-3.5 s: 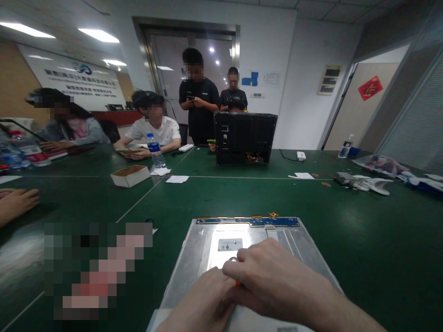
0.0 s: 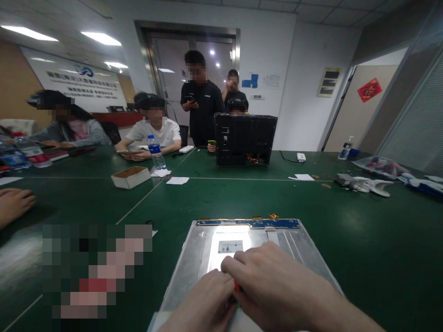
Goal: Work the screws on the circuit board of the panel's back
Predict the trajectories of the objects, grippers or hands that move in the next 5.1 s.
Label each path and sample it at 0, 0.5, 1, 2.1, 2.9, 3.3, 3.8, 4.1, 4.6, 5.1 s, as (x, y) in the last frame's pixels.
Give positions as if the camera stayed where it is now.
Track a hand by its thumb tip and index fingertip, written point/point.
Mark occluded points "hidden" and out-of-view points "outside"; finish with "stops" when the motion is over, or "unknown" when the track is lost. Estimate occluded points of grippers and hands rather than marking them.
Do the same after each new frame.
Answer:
right hand: (238, 297)/(232, 284) (237, 294)/(232, 285) (235, 288)/(233, 281) (238, 290)/(233, 282) (238, 290)/(233, 283) (233, 292)/(233, 279) (239, 293)/(233, 284) (234, 289)/(234, 280) (241, 290)/(235, 280) (238, 288)/(234, 276)

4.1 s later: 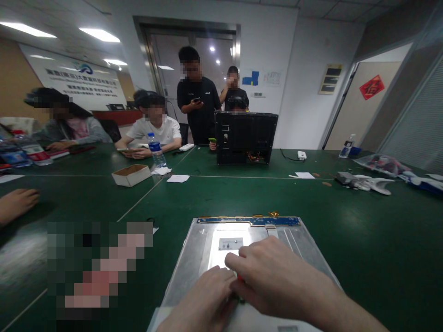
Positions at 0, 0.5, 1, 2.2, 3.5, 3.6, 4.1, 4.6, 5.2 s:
orange and black screwdriver: (240, 278) (240, 277) (239, 275) (277, 223) (298, 242) (298, 241) (286, 218) (291, 229) (289, 230)
left hand: (233, 304)/(243, 299) (232, 302)/(243, 300) (235, 299)/(245, 299) (232, 300)/(234, 291) (229, 241)/(227, 245) (229, 241)/(227, 247) (268, 247)/(266, 250) (274, 250)/(279, 254) (272, 257)/(274, 257)
right hand: (234, 285)/(235, 276) (242, 285)/(236, 276) (238, 284)/(235, 272) (269, 231)/(268, 226) (290, 239)/(292, 241) (290, 238)/(292, 240) (281, 218)/(282, 219) (284, 226)/(285, 226) (284, 230)/(285, 229)

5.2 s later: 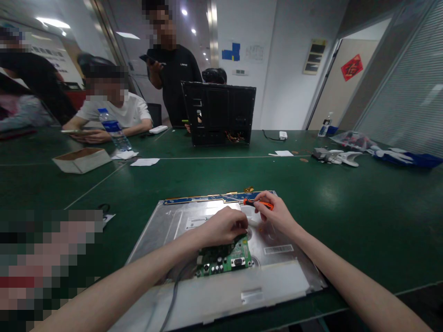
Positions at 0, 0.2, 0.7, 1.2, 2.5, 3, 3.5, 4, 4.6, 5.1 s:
orange and black screwdriver: (260, 204) (261, 204) (262, 204) (262, 204) (266, 201) (266, 201) (266, 201) (266, 201) (266, 201) (278, 187)
right hand: (253, 204)/(256, 203) (255, 203)/(256, 203) (255, 202)/(257, 203) (255, 203)/(257, 203) (259, 200)/(262, 199) (259, 200)/(261, 199) (259, 200)/(262, 199) (258, 200)/(261, 200) (258, 200)/(261, 199) (273, 183)/(273, 186)

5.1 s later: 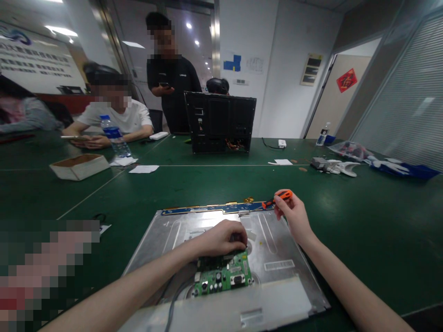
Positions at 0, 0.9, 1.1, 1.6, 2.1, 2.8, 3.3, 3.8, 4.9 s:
orange and black screwdriver: (278, 199) (259, 214) (261, 213) (263, 216) (259, 217) (254, 216) stops
right hand: (274, 195)/(274, 197) (249, 218)/(253, 199) (255, 215)/(257, 195) (262, 218)/(264, 193) (256, 221)/(258, 196) (250, 225)/(256, 201) (252, 228)/(254, 202) stops

